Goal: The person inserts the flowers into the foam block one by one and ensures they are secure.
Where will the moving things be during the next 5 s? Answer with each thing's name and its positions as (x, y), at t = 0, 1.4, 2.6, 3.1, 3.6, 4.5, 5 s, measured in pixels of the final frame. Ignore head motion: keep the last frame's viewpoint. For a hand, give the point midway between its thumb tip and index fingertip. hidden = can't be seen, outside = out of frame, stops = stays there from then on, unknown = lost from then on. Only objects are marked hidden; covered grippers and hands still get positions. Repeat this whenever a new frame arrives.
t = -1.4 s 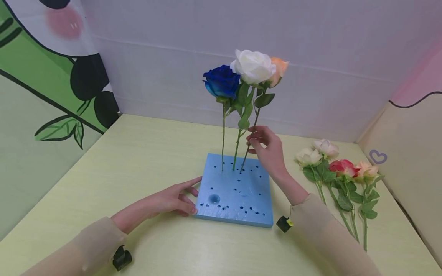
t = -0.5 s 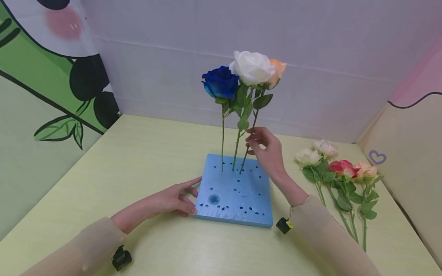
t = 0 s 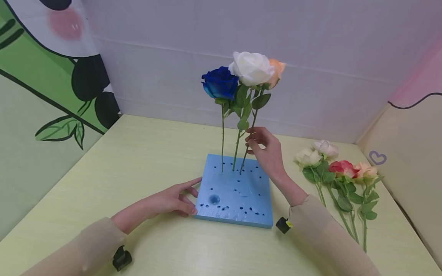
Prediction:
peach rose with dark stem: (256, 112) (256, 112) (254, 119) (254, 120) (254, 120) (255, 123) (264, 121)
right hand: (242, 136) (243, 136) (241, 143) (240, 146) (239, 149) (239, 153) (240, 156)

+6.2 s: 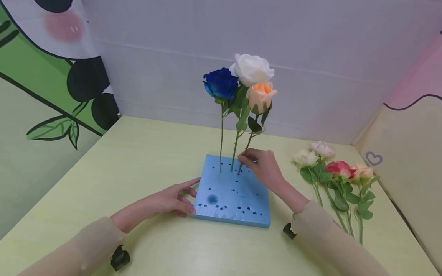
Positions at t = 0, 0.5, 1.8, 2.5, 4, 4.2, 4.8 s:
right hand: (233, 159) (232, 160) (233, 156) (240, 148) (282, 154) (287, 156) (300, 166)

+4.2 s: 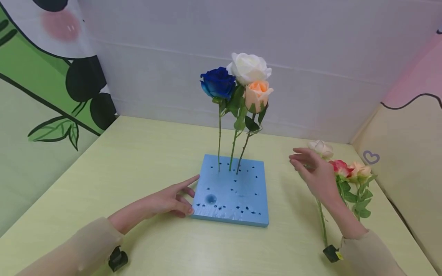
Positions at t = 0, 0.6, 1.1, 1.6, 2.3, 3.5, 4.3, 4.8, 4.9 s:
cream yellow rose: (319, 203) (319, 203) (319, 203) (319, 203) (314, 187) (310, 176) (293, 132) (288, 128) (287, 125)
right hand: (285, 156) (298, 165) (305, 176) (307, 187) (310, 198) (304, 184) (277, 151) (271, 147) (270, 144)

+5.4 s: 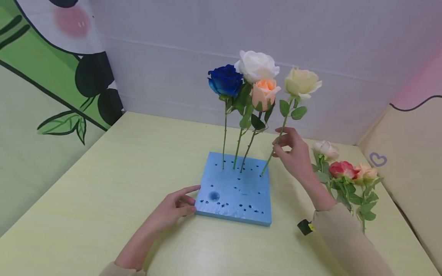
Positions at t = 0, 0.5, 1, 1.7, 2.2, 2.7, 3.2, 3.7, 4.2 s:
cream yellow rose: (287, 117) (279, 117) (276, 117) (274, 119) (273, 121) (274, 126) stops
right hand: (269, 138) (262, 135) (259, 135) (257, 138) (255, 141) (255, 145) (254, 148) stops

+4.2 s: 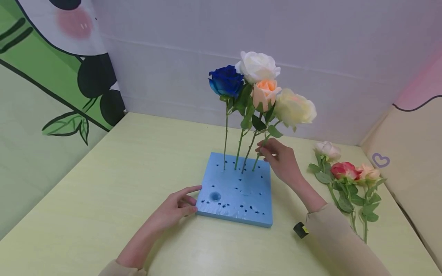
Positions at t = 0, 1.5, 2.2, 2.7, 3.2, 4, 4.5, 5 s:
right hand: (253, 148) (254, 150) (253, 150) (258, 140) (270, 136) (303, 141) (316, 153) (322, 174)

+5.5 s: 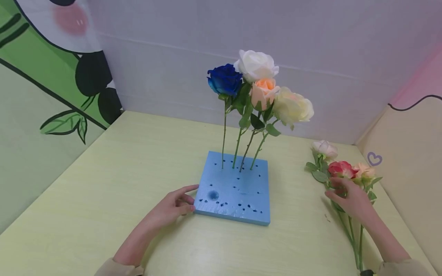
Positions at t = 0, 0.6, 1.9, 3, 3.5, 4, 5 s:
pale pink rose: (328, 189) (329, 190) (314, 189) (306, 178) (317, 149) (320, 132) (295, 109)
right hand: (319, 186) (320, 193) (308, 195) (299, 188) (302, 175) (296, 168) (268, 155)

